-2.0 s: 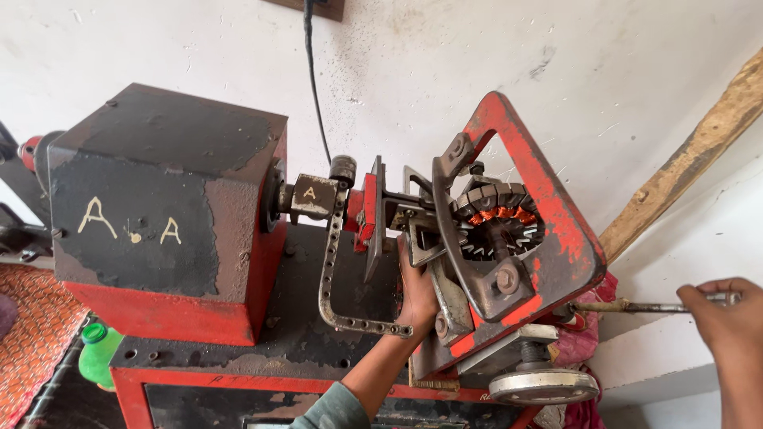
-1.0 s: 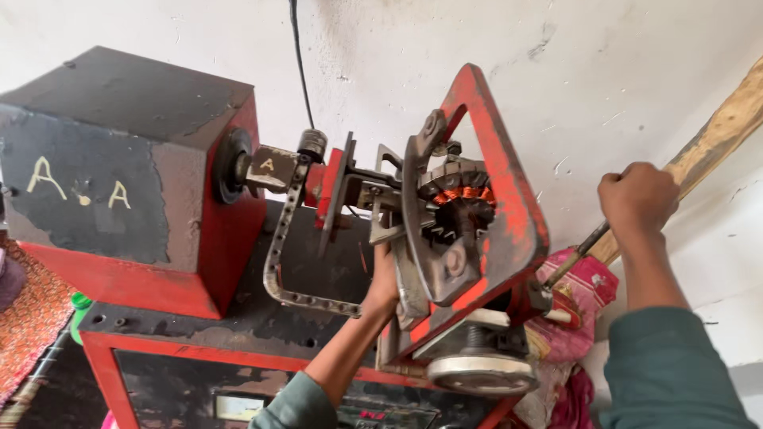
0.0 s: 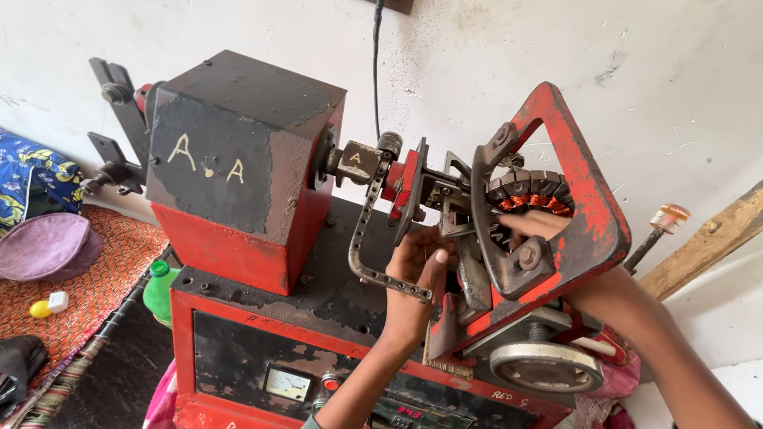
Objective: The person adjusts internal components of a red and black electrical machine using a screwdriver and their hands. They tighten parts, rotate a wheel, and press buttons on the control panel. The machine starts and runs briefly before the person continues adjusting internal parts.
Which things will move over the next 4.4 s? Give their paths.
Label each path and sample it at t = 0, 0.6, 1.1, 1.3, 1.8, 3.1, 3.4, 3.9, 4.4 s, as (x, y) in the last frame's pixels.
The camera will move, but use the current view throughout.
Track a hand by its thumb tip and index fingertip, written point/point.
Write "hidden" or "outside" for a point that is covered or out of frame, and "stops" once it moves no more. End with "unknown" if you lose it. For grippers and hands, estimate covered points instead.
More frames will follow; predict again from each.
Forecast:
left hand: (441, 254)/(437, 233) (444, 246)/(449, 237) (459, 253)/(466, 246) (458, 256)/(460, 244) (458, 250)/(474, 240) (442, 227)/(447, 219) (451, 242)/(453, 243) (458, 246)/(456, 250) (438, 246)/(442, 252)
right hand: (527, 264)/(510, 222) (498, 240)/(508, 225) (493, 244)/(510, 227) (498, 240)/(508, 223) (503, 243)/(506, 215) stops

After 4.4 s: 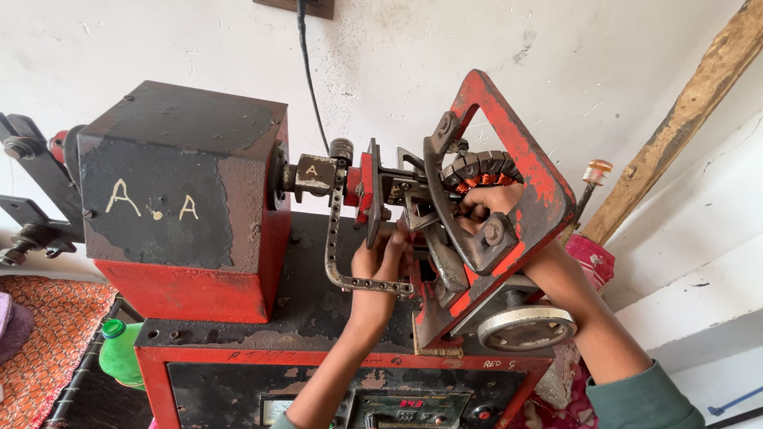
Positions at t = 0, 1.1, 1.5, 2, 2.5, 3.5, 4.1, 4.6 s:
L-shaped perforated metal winding arm: (330, 248) (330, 248) (354, 233) (360, 144) (344, 161) (383, 83) (345, 241) (330, 244)
left hand: (399, 238)/(404, 243) (334, 277)/(299, 270) (384, 129)/(365, 141) (380, 142)/(376, 136) (365, 209)/(364, 190) (412, 79)/(394, 83) (381, 277)/(379, 264) (371, 292)/(368, 279)
right hand: (458, 225)/(464, 211) (464, 219)/(471, 210) (465, 217)/(478, 209) (468, 216)/(478, 206) (467, 218)/(476, 202) (525, 177)/(523, 164) (397, 330)/(400, 310) (388, 309)/(397, 283)

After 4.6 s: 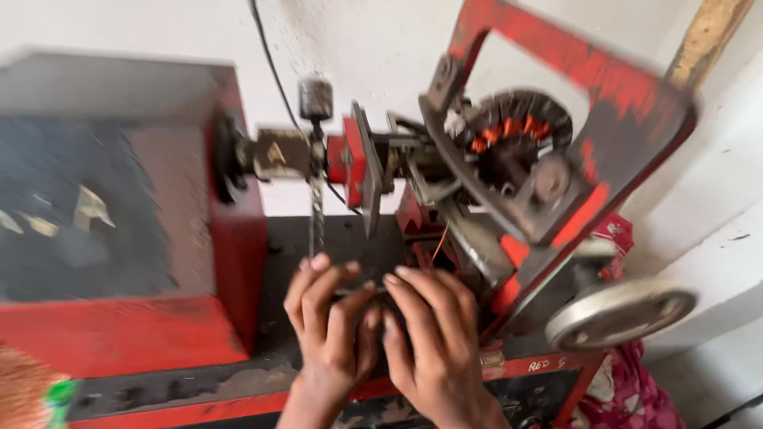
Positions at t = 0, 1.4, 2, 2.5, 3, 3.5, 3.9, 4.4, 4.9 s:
L-shaped perforated metal winding arm: (317, 248) (320, 221) stops
left hand: (375, 298)/(369, 283) (450, 327)/(462, 322) (424, 217)/(429, 174) (426, 203)/(445, 152) (442, 193)/(451, 143) (448, 192)/(453, 139) (411, 245)/(426, 205) (422, 219)/(425, 215) (424, 236)/(437, 219)
right hand: (398, 316)/(405, 282) (531, 186)/(534, 182) (481, 159)/(480, 153) (482, 162)/(481, 154) (475, 154)/(472, 146) (472, 140)/(468, 131) (485, 156)/(481, 146) (479, 150)/(472, 140) (478, 149)/(470, 137)

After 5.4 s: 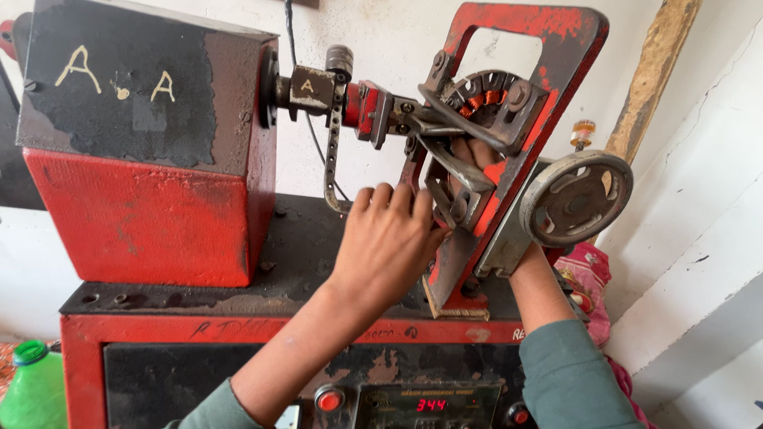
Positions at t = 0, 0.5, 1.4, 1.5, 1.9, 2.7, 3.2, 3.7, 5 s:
left hand: (438, 227)/(416, 201) (379, 284)/(368, 248) (342, 386)/(321, 330) (343, 394)/(320, 339) (340, 413)/(320, 353) (330, 399)/(313, 353) (330, 373)/(307, 365) (332, 371)/(309, 368) (327, 362)/(320, 351)
right hand: (464, 163)/(457, 155) (500, 191)/(495, 182) (495, 318)/(575, 308) (494, 328)/(574, 311) (494, 349)/(569, 315) (494, 368)/(557, 330) (479, 348)/(535, 316) (484, 349)/(561, 317) (341, 376)/(362, 300)

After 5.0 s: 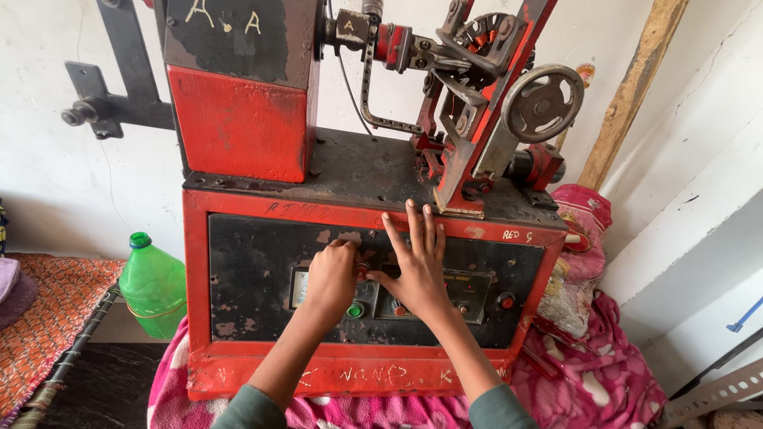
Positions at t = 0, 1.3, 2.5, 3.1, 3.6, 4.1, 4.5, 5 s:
left hand: (357, 268)/(351, 260) (343, 277)/(351, 261) (347, 276)/(352, 259) (98, 64)/(46, 16) (103, 46)/(98, 43) (96, 36)/(93, 42) (96, 39)/(91, 39) (100, 48)/(84, 35)
right hand: (368, 278)/(386, 215) (362, 274)/(386, 211) (365, 270)/(389, 212) (373, 235)/(405, 220) (375, 240)/(406, 226) (374, 240)/(405, 227) (372, 241)/(403, 227) (379, 226)/(398, 217)

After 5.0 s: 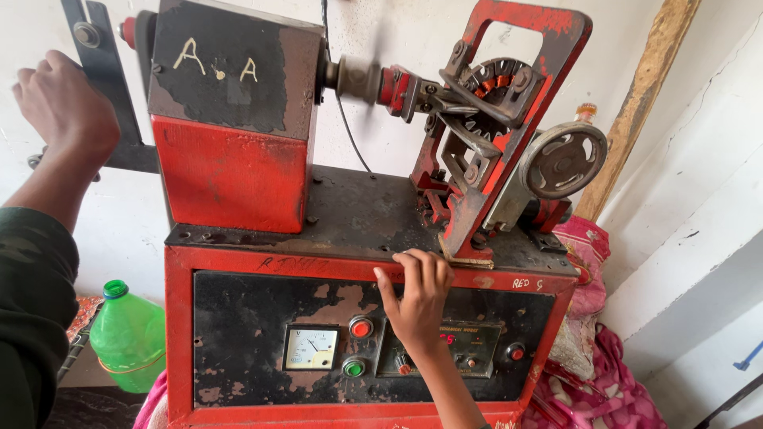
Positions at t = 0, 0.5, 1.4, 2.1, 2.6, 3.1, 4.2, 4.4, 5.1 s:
left hand: (77, 82)/(60, 69) (81, 87)/(64, 71) (81, 85)/(60, 72) (78, 83)/(63, 76) (77, 86)/(61, 72) (89, 93)/(80, 89) (94, 91)/(81, 85) (89, 88)/(79, 84) (88, 85)/(81, 87)
right hand: (378, 269)/(398, 258) (372, 270)/(390, 254) (372, 269)/(390, 254) (372, 269)/(389, 253) (372, 269)/(390, 254) (374, 269)/(390, 253) (482, 108)/(545, 36) outside (572, 22)/(563, 0)

